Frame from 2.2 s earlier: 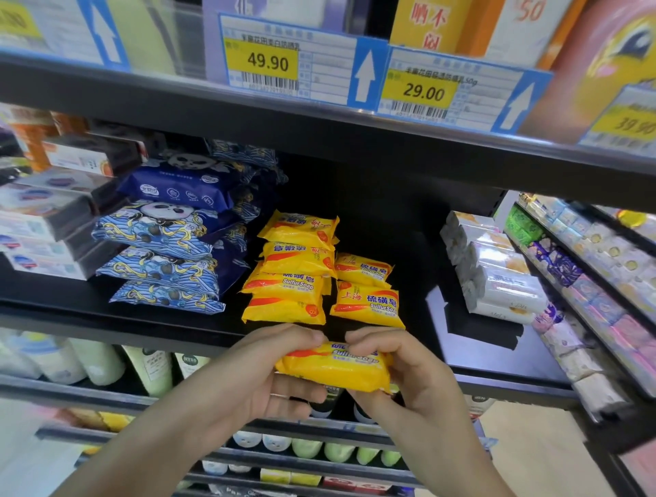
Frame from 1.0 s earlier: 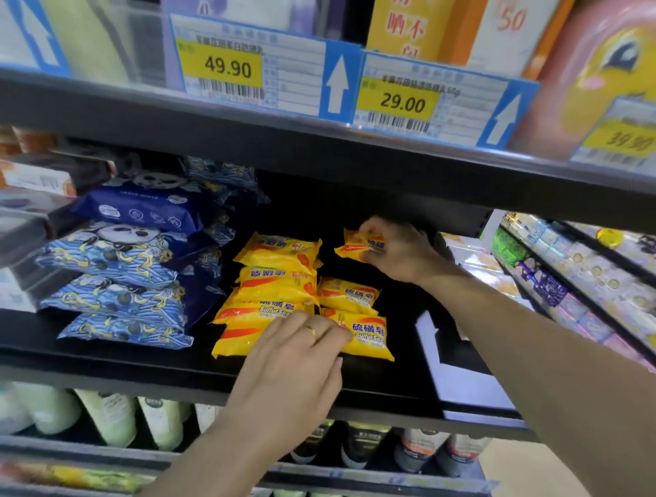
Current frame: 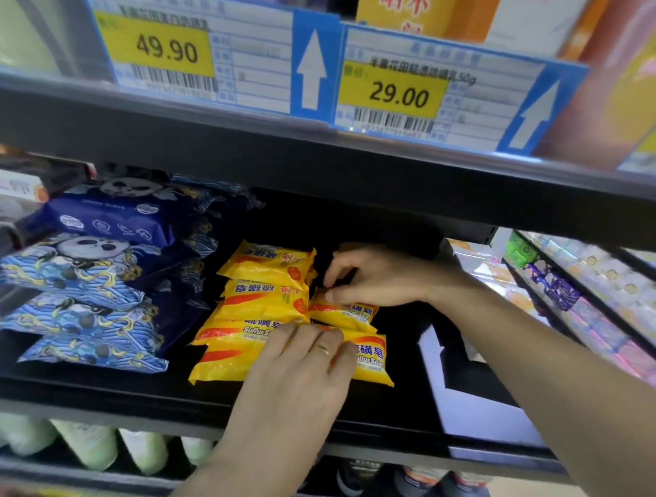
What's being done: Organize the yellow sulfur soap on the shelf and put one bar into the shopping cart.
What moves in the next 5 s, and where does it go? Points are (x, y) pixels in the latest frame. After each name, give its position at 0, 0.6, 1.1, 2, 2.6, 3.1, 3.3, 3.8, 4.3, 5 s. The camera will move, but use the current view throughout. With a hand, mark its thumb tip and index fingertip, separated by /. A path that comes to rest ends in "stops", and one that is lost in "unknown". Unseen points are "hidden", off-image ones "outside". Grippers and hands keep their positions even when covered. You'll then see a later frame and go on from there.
yellow sulfur soap packet: (344, 310) (361, 238) (358, 243) (363, 244) (369, 245) stops
yellow sulfur soap packet: (362, 357) (378, 326) (369, 272) hidden hidden (366, 275) (366, 275) hidden hidden hidden
yellow sulfur soap packet: (269, 264) (269, 264) (269, 264) (266, 261) (267, 260) (364, 225) (367, 245) (361, 260) (354, 260) hidden
yellow sulfur soap packet: (262, 299) (262, 299) (262, 299) (289, 301) (283, 302) (384, 323) (384, 331) (370, 293) (370, 297) (356, 296)
yellow sulfur soap packet: (241, 331) (241, 331) (241, 331) (241, 331) (241, 331) (241, 331) (241, 331) (241, 331) (241, 331) (263, 330)
yellow sulfur soap packet: hidden hidden hidden hidden hidden (288, 264) (288, 264) (288, 264) (288, 264) (273, 261)
left hand: (324, 372)/(340, 348) (358, 365)/(357, 362) (363, 282)/(360, 260) (260, 322)/(279, 295) (244, 328)/(262, 296) (334, 335)/(365, 311) (342, 359)/(367, 330) (353, 312)/(362, 291) (338, 310)/(346, 282) (233, 382)/(269, 321)
right hand: (326, 294)/(322, 284) (366, 248)/(358, 228) (366, 245)/(354, 232) (275, 269)/(268, 246) (272, 274)/(257, 252) (366, 239)/(365, 218) (376, 255)/(367, 235) (369, 271)/(357, 249) (351, 250)/(345, 236) (278, 264)/(270, 246)

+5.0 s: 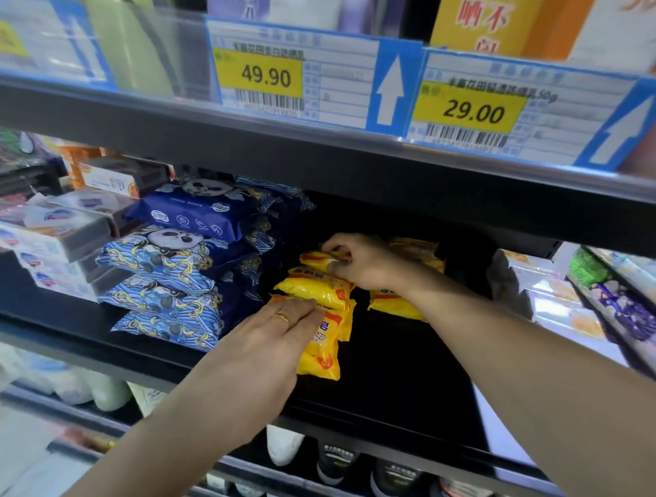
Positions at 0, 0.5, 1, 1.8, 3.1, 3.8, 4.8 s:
yellow sulfur soap packet: (311, 326) (314, 332) (414, 329) (416, 335) (400, 337) stops
yellow sulfur soap packet: (316, 362) (316, 362) (316, 362) (316, 362) (413, 382) (421, 378) (408, 374)
yellow sulfur soap packet: (323, 261) (353, 251) (413, 262) (401, 273) (398, 285) (397, 306) (412, 318)
yellow sulfur soap packet: hidden (336, 262) (336, 262) (336, 262) (336, 262) (336, 262) (323, 254)
yellow sulfur soap packet: hidden hidden (315, 314) (315, 314) (315, 314) (315, 314) (329, 315)
left hand: (281, 371)/(317, 318) (278, 364)/(311, 326) (381, 371)/(409, 336) (393, 373)/(412, 336) (414, 378)/(416, 365) (389, 411)/(420, 367) (294, 369)/(322, 316)
right hand: (326, 264)/(319, 247) (355, 256)/(343, 239) (417, 268)/(404, 249) (382, 272)/(376, 256) (401, 292)/(392, 265) (401, 316)/(394, 283) (330, 257)/(324, 241)

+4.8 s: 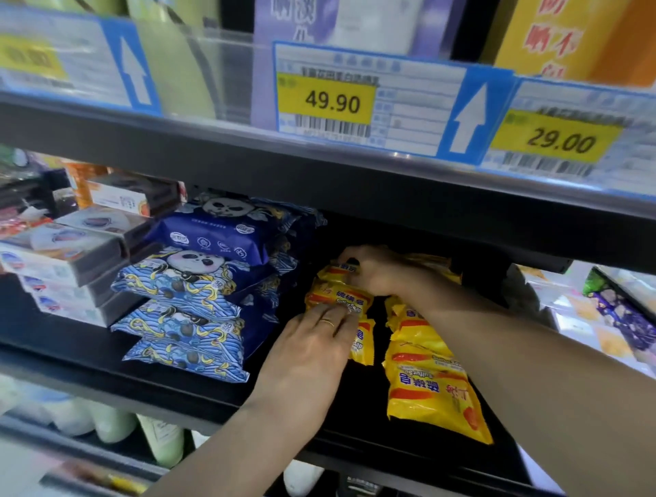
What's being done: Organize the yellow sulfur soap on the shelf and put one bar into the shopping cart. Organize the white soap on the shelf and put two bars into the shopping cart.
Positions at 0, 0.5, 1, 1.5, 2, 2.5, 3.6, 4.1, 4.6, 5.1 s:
yellow sulfur soap packet: (338, 297) (338, 297) (338, 297) (338, 297) (335, 302) (341, 266) (435, 281) stops
yellow sulfur soap packet: (338, 272) (348, 252) (428, 254) (423, 259) (435, 258) stops
yellow sulfur soap packet: (354, 338) (352, 321) (454, 298) (454, 300) hidden hidden (433, 307) stops
white wrapped soap bar: (633, 385) (633, 385) (633, 385) (633, 385) (633, 385) (633, 385) (633, 385) (633, 385) (637, 396) outside
left hand: (314, 396)/(342, 337) (318, 362)/(337, 327) (414, 323)/(426, 301) (446, 315)/(463, 278) (343, 381)/(348, 350) (332, 400)/(332, 369) (359, 420)/(367, 387) outside/(577, 481) outside/(577, 473) (641, 440)/(578, 388)
right hand: (345, 274)/(338, 258) (350, 259)/(347, 240) (431, 256)/(426, 255) (429, 253)/(424, 250) (333, 310)/(325, 280) (349, 276)/(332, 247) (498, 358)/(478, 331) outside (625, 411)/(615, 368) (643, 494)/outside

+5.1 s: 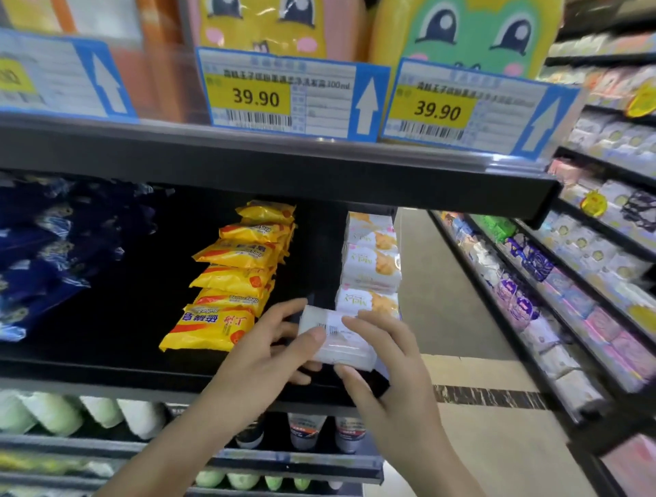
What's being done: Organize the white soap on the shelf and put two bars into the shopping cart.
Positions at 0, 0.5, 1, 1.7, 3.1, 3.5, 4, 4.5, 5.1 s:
white wrapped soap bar: (337, 337) (333, 337) (339, 344) (334, 338) (327, 347) (326, 344) (312, 355) (305, 341) (300, 341)
left hand: (323, 327)/(311, 299) (309, 344)/(308, 306) (289, 370)/(316, 299) (321, 366)/(326, 318) (295, 313)/(316, 318) (303, 329)/(320, 302) (320, 382)/(325, 325) (305, 347)/(315, 292) (327, 341)/(309, 266)
right hand: (344, 369)/(346, 320) (347, 374)/(359, 311) (353, 382)/(365, 331) (349, 366)/(356, 315) (345, 372)/(351, 326) (346, 365)/(349, 335) (359, 374)/(346, 316) (365, 325)/(361, 288) (365, 332)/(366, 298)

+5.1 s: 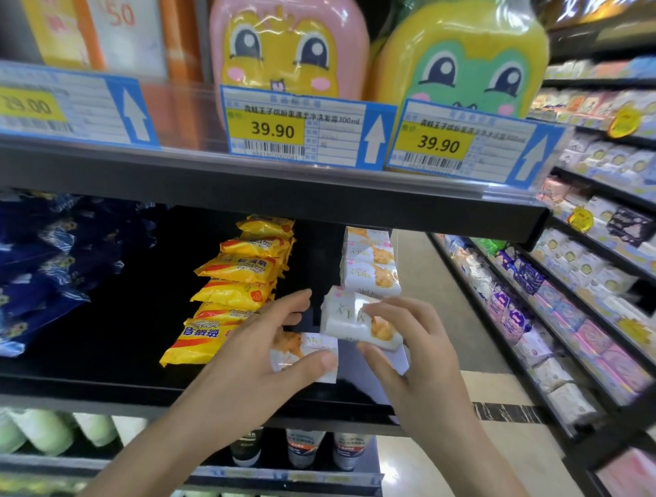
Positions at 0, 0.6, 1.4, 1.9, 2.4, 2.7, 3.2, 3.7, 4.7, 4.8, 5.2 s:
white wrapped soap bar: (304, 356) (304, 356) (304, 356) hidden hidden hidden (307, 357) (312, 354) outside outside outside
white wrapped soap bar: (361, 319) (342, 355) (339, 361) (329, 360) (323, 361) (318, 366) (354, 369) (370, 377) outside outside hidden
left hand: (331, 356)/(312, 282) (319, 387)/(312, 329) (317, 387)/(324, 333) (316, 380)/(321, 342) (311, 349)/(312, 339) (317, 351)/(319, 342) (305, 371)/(314, 319) (319, 374)/(320, 322) outside outside outside
right hand: (366, 347)/(367, 313) (350, 400)/(373, 319) (350, 396)/(352, 338) (371, 365)/(359, 327) (310, 421)/(326, 337) (316, 407)/(330, 336) (345, 388)/(357, 345) (367, 401)/(382, 353) outside outside unknown

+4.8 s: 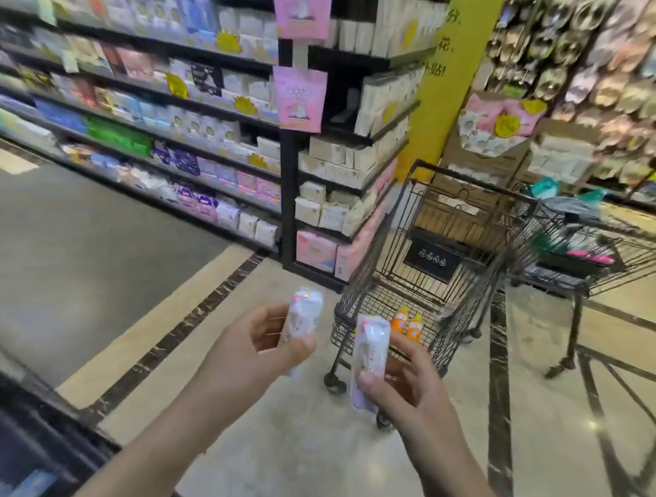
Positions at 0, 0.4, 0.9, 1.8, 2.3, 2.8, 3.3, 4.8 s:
white wrapped soap bar: (301, 326) (389, 287) (403, 270) (372, 334) (372, 339) (369, 340) (369, 340) hidden
white wrapped soap bar: (370, 361) (448, 312) (430, 286) (389, 349) (386, 350) (386, 349) (386, 349) hidden
left hand: (309, 342)/(305, 317) (394, 297)/(387, 280) (410, 281)/(400, 272) (378, 341)/(362, 331) (377, 350)/(361, 337) (391, 281)/(395, 279) (347, 232)/(349, 231) outside
right hand: (364, 390)/(375, 339) (434, 330)/(447, 303) (421, 289)/(432, 290) (381, 350)/(400, 358) (377, 353)/(393, 360) (390, 287)/(389, 287) (373, 243)/(370, 240) outside

